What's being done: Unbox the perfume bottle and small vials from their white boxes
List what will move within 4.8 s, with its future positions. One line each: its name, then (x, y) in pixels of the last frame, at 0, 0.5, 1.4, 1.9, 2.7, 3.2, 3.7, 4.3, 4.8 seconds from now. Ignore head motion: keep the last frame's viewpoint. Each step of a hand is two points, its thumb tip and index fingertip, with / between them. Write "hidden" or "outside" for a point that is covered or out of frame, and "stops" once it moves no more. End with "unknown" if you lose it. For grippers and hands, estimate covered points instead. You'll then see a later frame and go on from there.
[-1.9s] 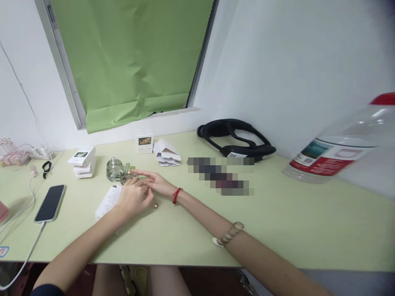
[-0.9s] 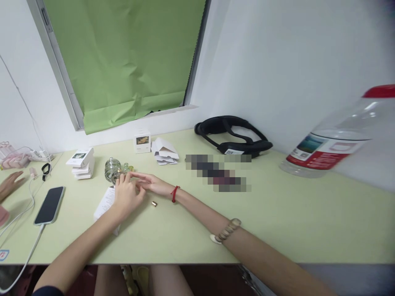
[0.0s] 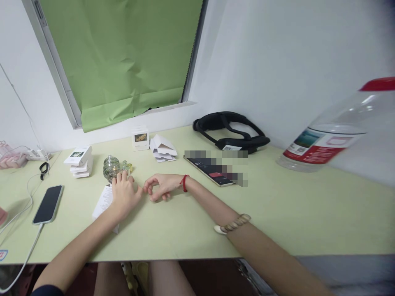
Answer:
white perfume box with picture: (104, 203) (104, 203) (104, 203) (104, 203) (104, 203) (104, 203) (104, 203) (104, 203) (112, 204)
left hand: (138, 186)/(134, 184) (138, 186)/(132, 182) (145, 196)/(144, 196) (146, 197)/(143, 195) (145, 197)/(142, 195) (146, 197)/(143, 194) (146, 197)/(143, 196) (142, 188)/(141, 190) (116, 207)/(106, 190)
right hand: (150, 203)/(146, 195) (151, 205)/(145, 196) (140, 182)/(131, 179) (140, 178)/(135, 177) (141, 177)/(143, 178) (139, 177)/(135, 178) (135, 177)/(127, 180) (129, 177)/(127, 182) (123, 190)/(120, 190)

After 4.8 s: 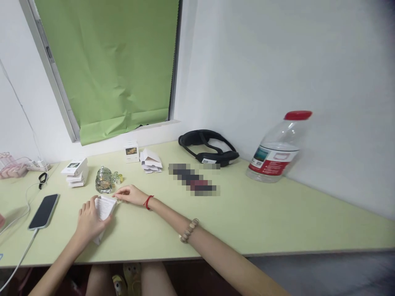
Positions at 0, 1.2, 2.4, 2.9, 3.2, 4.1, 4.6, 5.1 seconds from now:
white perfume box with picture: (103, 210) (74, 187) (73, 165) (73, 164) (75, 164) (68, 162) (68, 167) (68, 167)
white cardboard insert: (115, 200) (164, 148) (155, 156) (154, 155) (154, 155) (154, 155) (155, 157) (158, 161)
left hand: (107, 214)/(99, 198) (82, 198)/(78, 184) (63, 170)/(76, 164) (69, 167)/(68, 157) (83, 162)/(71, 154) (70, 165)/(72, 165) (69, 180)/(71, 187) (87, 207)/(87, 212)
right hand: (114, 198)/(112, 199) (167, 153)/(171, 150) (164, 168)/(157, 161) (161, 165)/(157, 161) (160, 165)/(158, 161) (161, 165)/(158, 161) (162, 167)/(158, 164) (149, 190)/(156, 183)

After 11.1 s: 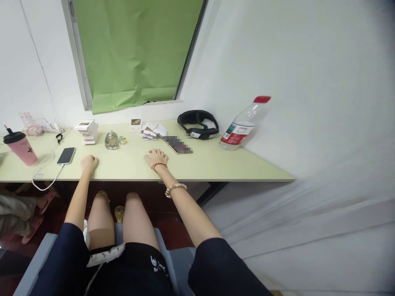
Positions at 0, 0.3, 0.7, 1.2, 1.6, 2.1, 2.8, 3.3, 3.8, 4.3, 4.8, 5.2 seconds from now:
left hand: (95, 158)/(94, 161) (95, 158)/(94, 161) (95, 157)/(94, 160) (94, 158)/(93, 159) (94, 159)/(94, 161) (94, 159)/(94, 163) (98, 152)/(97, 158) (103, 143)/(101, 150) stops
right hand: (147, 156)/(150, 153) (147, 156)/(149, 153) (147, 156)/(150, 152) (146, 156)/(149, 153) (147, 156)/(149, 153) (146, 156)/(149, 153) (137, 149)/(137, 147) (128, 140)/(125, 140) (136, 129)/(137, 120) (137, 128)/(145, 119) unknown

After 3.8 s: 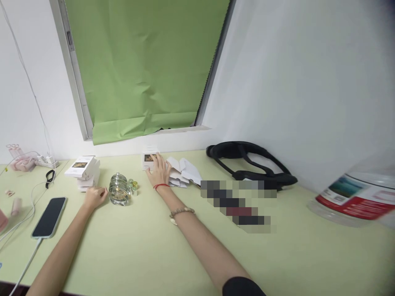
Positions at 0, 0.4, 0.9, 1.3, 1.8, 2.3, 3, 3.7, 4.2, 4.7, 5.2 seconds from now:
white perfume box with golden picture: (150, 161) (151, 160) (149, 160) (148, 160) (148, 162) (148, 161) (148, 163) (152, 175) (155, 180) (160, 192) (142, 222)
left hand: (105, 188)/(101, 198) (105, 188)/(101, 199) (104, 187)/(99, 196) (104, 187)/(100, 197) (107, 190)/(103, 200) (107, 190)/(103, 200) (108, 191)/(104, 200) (106, 190)/(102, 200) (106, 191)/(103, 202) (117, 201)/(112, 211) (122, 204)/(115, 213)
right hand: (149, 168)/(150, 156) (151, 166)/(160, 154) unknown

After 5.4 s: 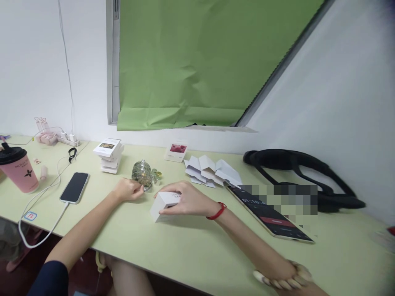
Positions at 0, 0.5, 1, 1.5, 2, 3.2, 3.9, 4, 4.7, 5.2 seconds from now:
white perfume box with golden picture: (165, 206) (152, 206) (173, 218) (178, 218) (172, 204) (159, 198) (158, 196) (158, 196) (164, 198) (162, 196)
left hand: (143, 187)/(134, 194) (142, 188)/(133, 193) (148, 190)/(141, 195) (170, 217)/(169, 188) (175, 220)/(165, 176) (158, 213)/(159, 173) (156, 210)/(155, 171) (156, 210)/(155, 171) (158, 211)/(163, 177) (161, 208)/(162, 182)
right hand: (158, 211)/(158, 203) (142, 204)/(149, 203) (176, 219)/(165, 207) (191, 225)/(166, 197) (181, 209)/(166, 181) (174, 192)/(175, 180) (164, 186)/(160, 176) (164, 186)/(158, 175) (184, 173)/(172, 181) (172, 183)/(170, 183)

